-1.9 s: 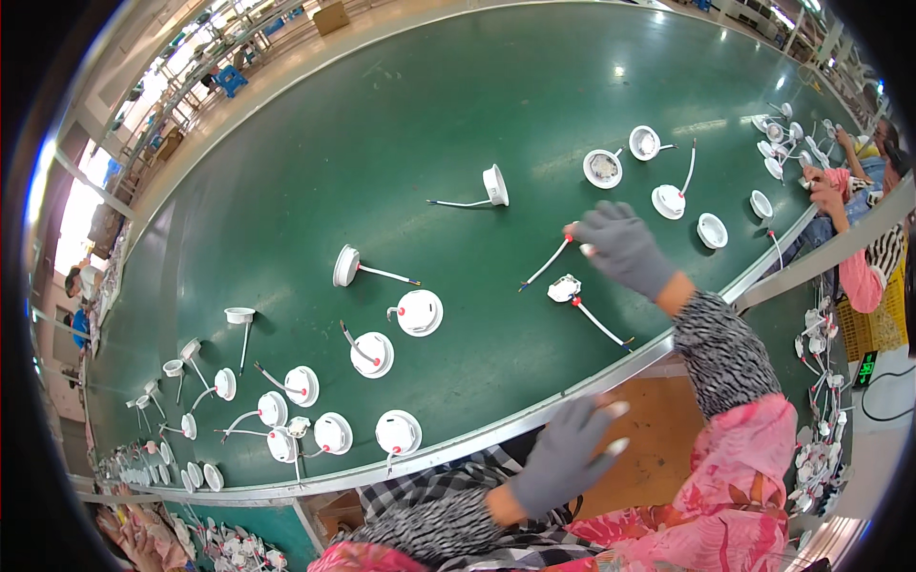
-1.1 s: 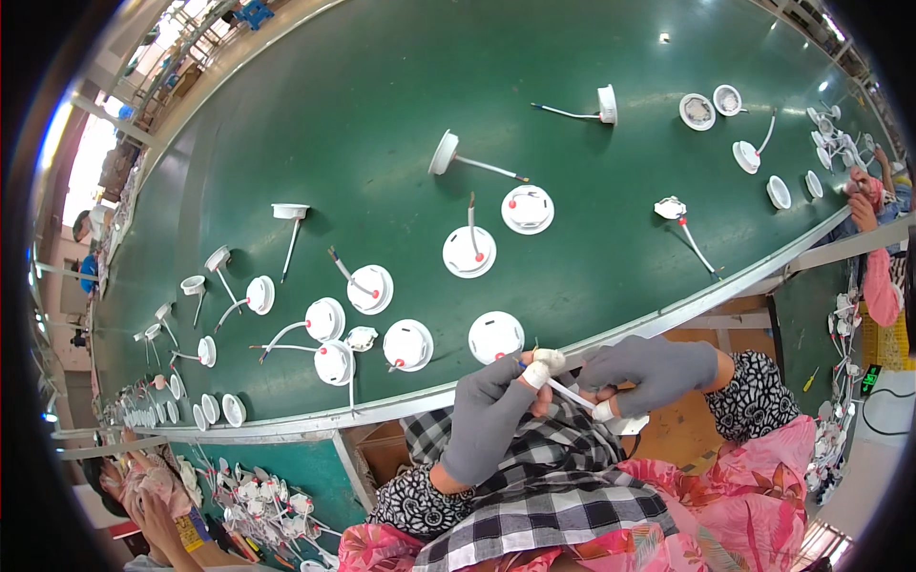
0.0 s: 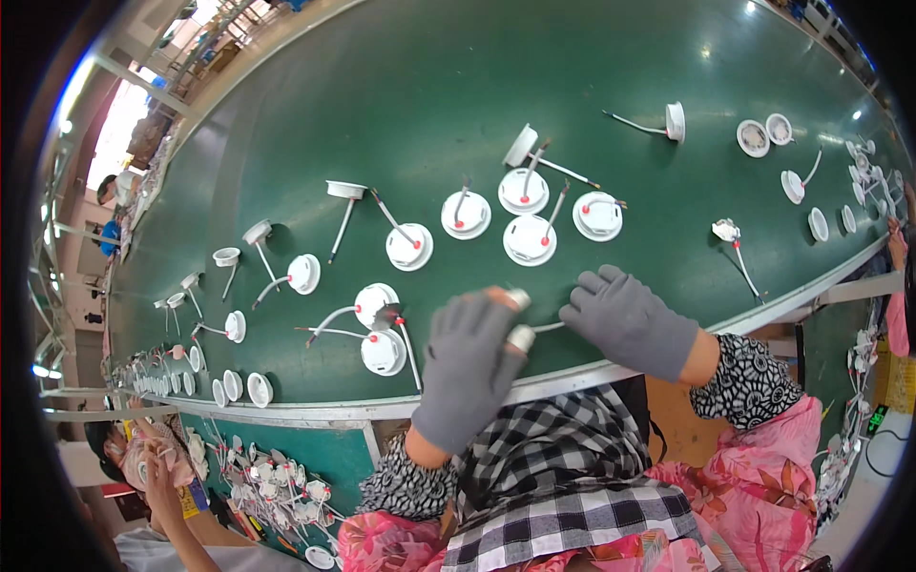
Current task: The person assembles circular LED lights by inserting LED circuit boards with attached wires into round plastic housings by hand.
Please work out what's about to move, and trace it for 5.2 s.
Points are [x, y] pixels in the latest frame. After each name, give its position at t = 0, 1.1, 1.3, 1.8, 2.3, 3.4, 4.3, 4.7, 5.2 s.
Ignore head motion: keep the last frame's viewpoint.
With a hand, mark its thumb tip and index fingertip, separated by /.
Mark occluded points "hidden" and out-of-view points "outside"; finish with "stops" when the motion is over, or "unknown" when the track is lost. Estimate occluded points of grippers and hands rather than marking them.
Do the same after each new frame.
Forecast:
LED circuit board with wire: hidden [595, 390] [588, 404] [592, 404] [628, 383] [692, 312] [638, 377] [630, 395] [585, 371]
round white plastic housing: [259, 389] [259, 389] [259, 389] [259, 389] [259, 389] [528, 310] [538, 342] [536, 345] [575, 375]
left hand: [510, 324]/[513, 299] [555, 420]/[572, 399] [556, 426]/[572, 415] [564, 421]/[577, 431] [575, 423]/[581, 399] [557, 336]/[498, 292] [553, 373]/[513, 320] [551, 373]/[509, 324] [578, 415]/[547, 353]
right hand: [589, 323]/[589, 316] [602, 383]/[586, 377] [591, 396]/[572, 401] [594, 409]/[578, 398] [636, 375]/[624, 385] [703, 301]/[687, 313] [639, 374]/[619, 378] [622, 404]/[616, 400] [587, 375]/[573, 370]

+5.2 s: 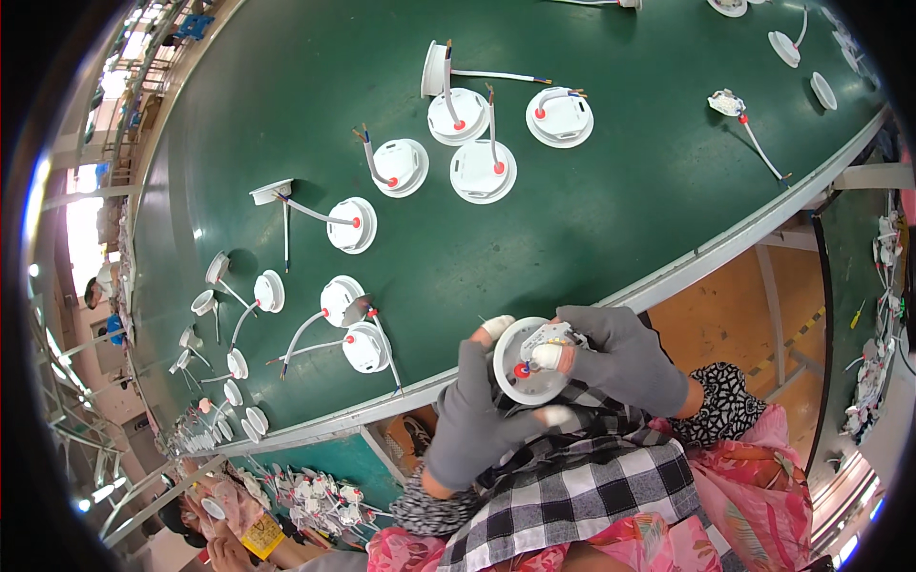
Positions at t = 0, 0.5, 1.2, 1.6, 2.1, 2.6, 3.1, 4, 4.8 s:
LED circuit board with wire: [551, 343] [552, 365] [529, 411] [520, 412] [516, 431] [554, 418] [573, 393] [544, 412] [509, 435]
round white plastic housing: [531, 360] [533, 374] [513, 406] [504, 410] [498, 430] [536, 419] [561, 409] [537, 415] [512, 436]
left hand: [558, 395]/[503, 326] [513, 405]/[515, 376] [500, 414]/[498, 385] [492, 419]/[490, 380] [491, 443]/[482, 420] [513, 449]/[513, 428] [541, 445]/[542, 432] [509, 422]/[522, 382] [492, 445]/[472, 391]
right hand: [551, 353]/[538, 341] [550, 385]/[537, 347] [522, 430]/[502, 348] [518, 423]/[500, 349] [511, 453]/[483, 372] [517, 462]/[512, 379] [550, 423]/[532, 390] [520, 448]/[517, 379] [531, 424]/[534, 401]

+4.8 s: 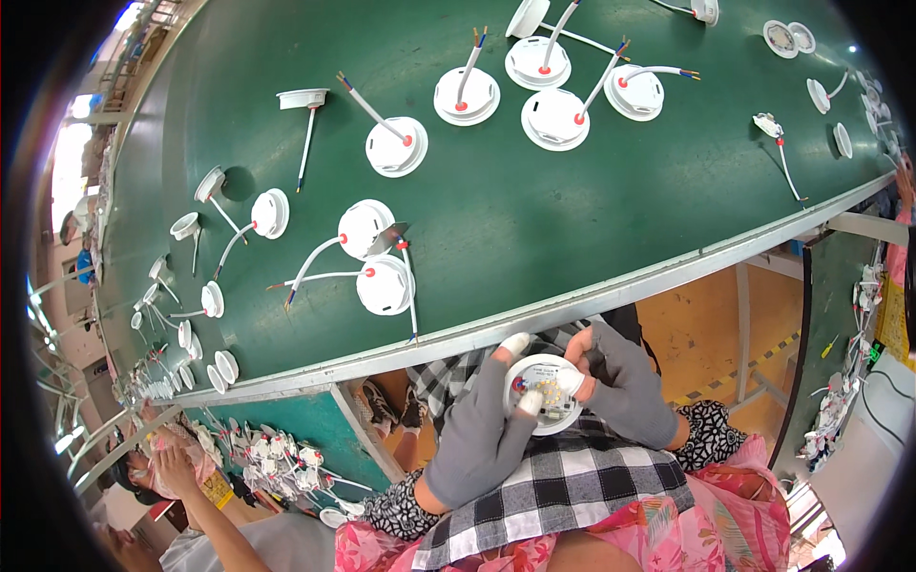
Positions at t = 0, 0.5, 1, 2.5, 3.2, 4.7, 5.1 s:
LED circuit board with wire: [545, 390] [536, 391] [538, 378] [522, 377] [517, 377] hidden hidden
round white plastic housing: [544, 393] [538, 393] [539, 380] [525, 380] [517, 381] [711, 33] [719, 13]
round white light with wire: [212, 299] [212, 299] [212, 299] [212, 299] [212, 299] [247, 286] [272, 266]
left hand: [525, 401]/[512, 340] [530, 407]/[523, 351] [537, 392]/[532, 337] [530, 381]/[531, 337] [508, 377]/[512, 339] [229, 289]/[230, 281] [259, 260]/[257, 251]
right hand: [570, 380]/[568, 358] [552, 389]/[545, 370] [556, 377]/[557, 360] [533, 365]/[514, 334] [542, 364]/[519, 358] [706, 53]/[705, 51] [706, 15]/[738, 33]

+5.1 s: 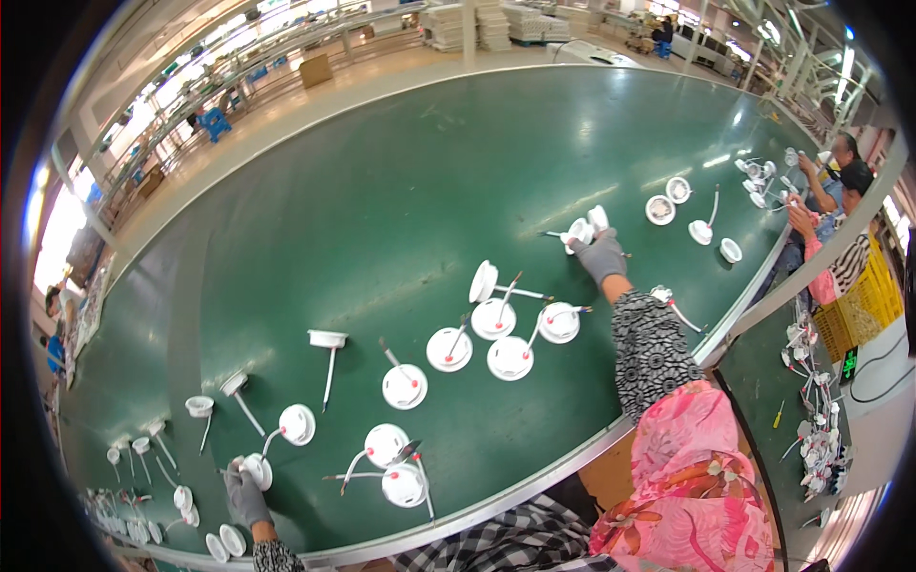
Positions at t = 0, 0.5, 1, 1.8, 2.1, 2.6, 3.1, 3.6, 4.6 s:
round white plastic housing: [578, 235] [590, 257] [592, 265] stops
LED circuit board with wire: [405, 452] [405, 452] [405, 452] [405, 452] [405, 452] [405, 452] [405, 452] [405, 452] [527, 488]
round white plastic housing: [232, 539] [232, 539] [232, 539] [232, 539] [232, 539] [232, 539] [240, 531] [343, 493] [343, 473]
round white light with wire: [598, 219] [598, 219] [598, 219] [622, 227] [629, 235] stops
round white light with wire: [482, 282] [482, 282] [454, 292] stops
round white light with wire: [386, 445] [386, 445] [386, 445] [386, 445] [386, 445] [386, 445] [386, 445] [386, 445] [389, 412]
round white light with wire: [404, 483] [404, 483] [404, 483] [404, 483] [404, 483] [404, 483] [404, 483] [404, 483] [367, 444]
round white light with wire: [328, 339] hidden hidden [324, 323] [338, 358] [346, 351] stops
round white light with wire: [255, 472] hidden hidden hidden hidden [317, 444] stops
left hand: [244, 464]/[242, 456] [426, 299]/[421, 270] [465, 276]/[467, 271] [327, 335]/[326, 307] [311, 345]/[309, 338] [275, 492]/[244, 482] [259, 542]/[233, 501] [359, 510]/[328, 471] [422, 473]/[410, 450]
right hand: [570, 240]/[603, 236] [597, 261]/[592, 251] [610, 200]/[603, 190] [634, 242]/[626, 226] [658, 237]/[658, 228] [559, 525]/[552, 519] [511, 552]/[505, 547] [480, 474]/[472, 466] [517, 488]/[507, 482]

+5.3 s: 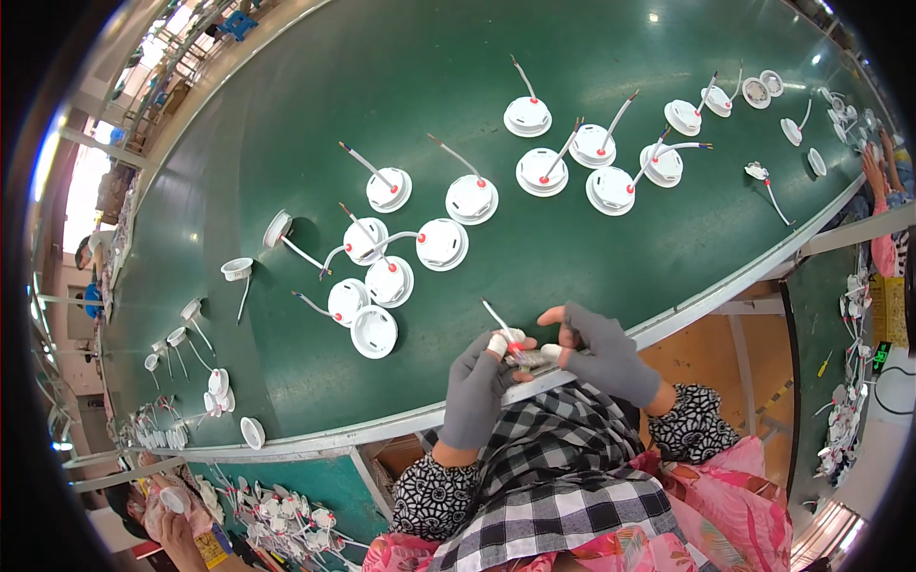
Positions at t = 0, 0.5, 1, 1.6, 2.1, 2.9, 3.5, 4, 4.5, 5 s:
LED circuit board with wire: [532, 359] hidden hidden hidden [561, 363] [548, 390] [549, 386] [555, 378] [542, 321] [568, 312]
round white plastic housing: [374, 332] [374, 332] [374, 332] [374, 332] [374, 332] [374, 332] [374, 332] [374, 332] [385, 329] [462, 330]
left hand: [497, 342]/[519, 338] [519, 340]/[530, 323] [525, 427]/[518, 440] [533, 413]/[529, 393] [516, 444]/[536, 435] [527, 415]/[546, 425] [519, 423]/[524, 415] [497, 426]/[510, 432] [417, 341]/[366, 320] [475, 368]/[448, 297]
right hand: [562, 350]/[555, 320] [552, 348]/[550, 332] [569, 410]/[573, 399] [573, 393]/[575, 382] [573, 359]/[546, 372] [550, 390]/[541, 402] [551, 383]/[542, 401] [565, 373]/[551, 384] [562, 310]/[548, 322] [590, 309]/[568, 313]

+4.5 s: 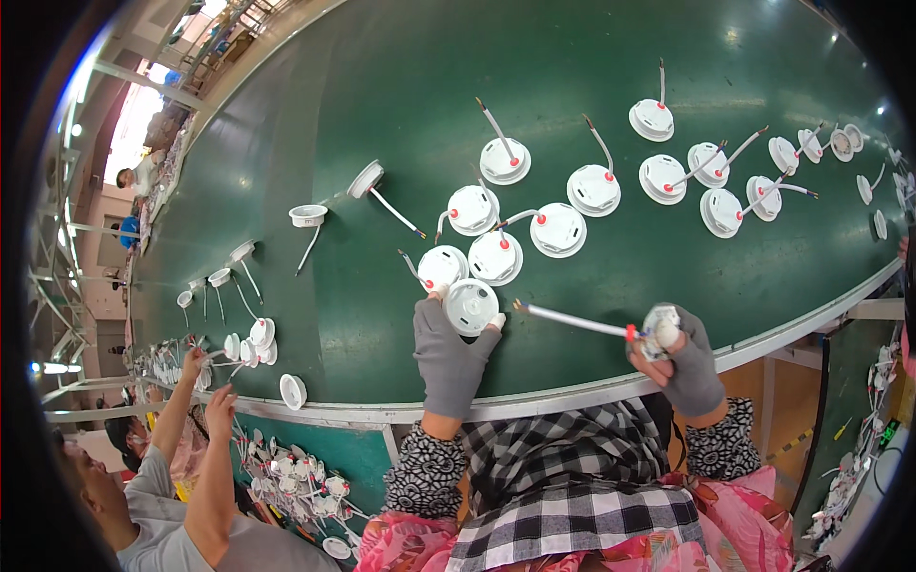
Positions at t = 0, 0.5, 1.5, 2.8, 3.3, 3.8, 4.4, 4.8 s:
LED circuit board with wire: [658, 332] [672, 328] [600, 382] [581, 404] [567, 418] [572, 422] [570, 445] [568, 461]
round white plastic housing: [471, 307] [556, 323] [582, 384] [582, 409] [571, 419] [578, 421] [584, 486] [586, 482]
left hand: [496, 324]/[446, 294] [552, 363]/[543, 286] [589, 400]/[570, 349] [540, 425]/[546, 382] [540, 431]/[539, 407] [537, 437]/[538, 423] [558, 510]/[561, 498] [558, 500]/[562, 495]
right hand: [666, 323]/[646, 331] [683, 326]/[659, 325] [602, 391]/[598, 379] [574, 454]/[596, 370] [560, 473]/[587, 375] [573, 477]/[586, 378] [581, 512]/[566, 473] [574, 508]/[576, 463]

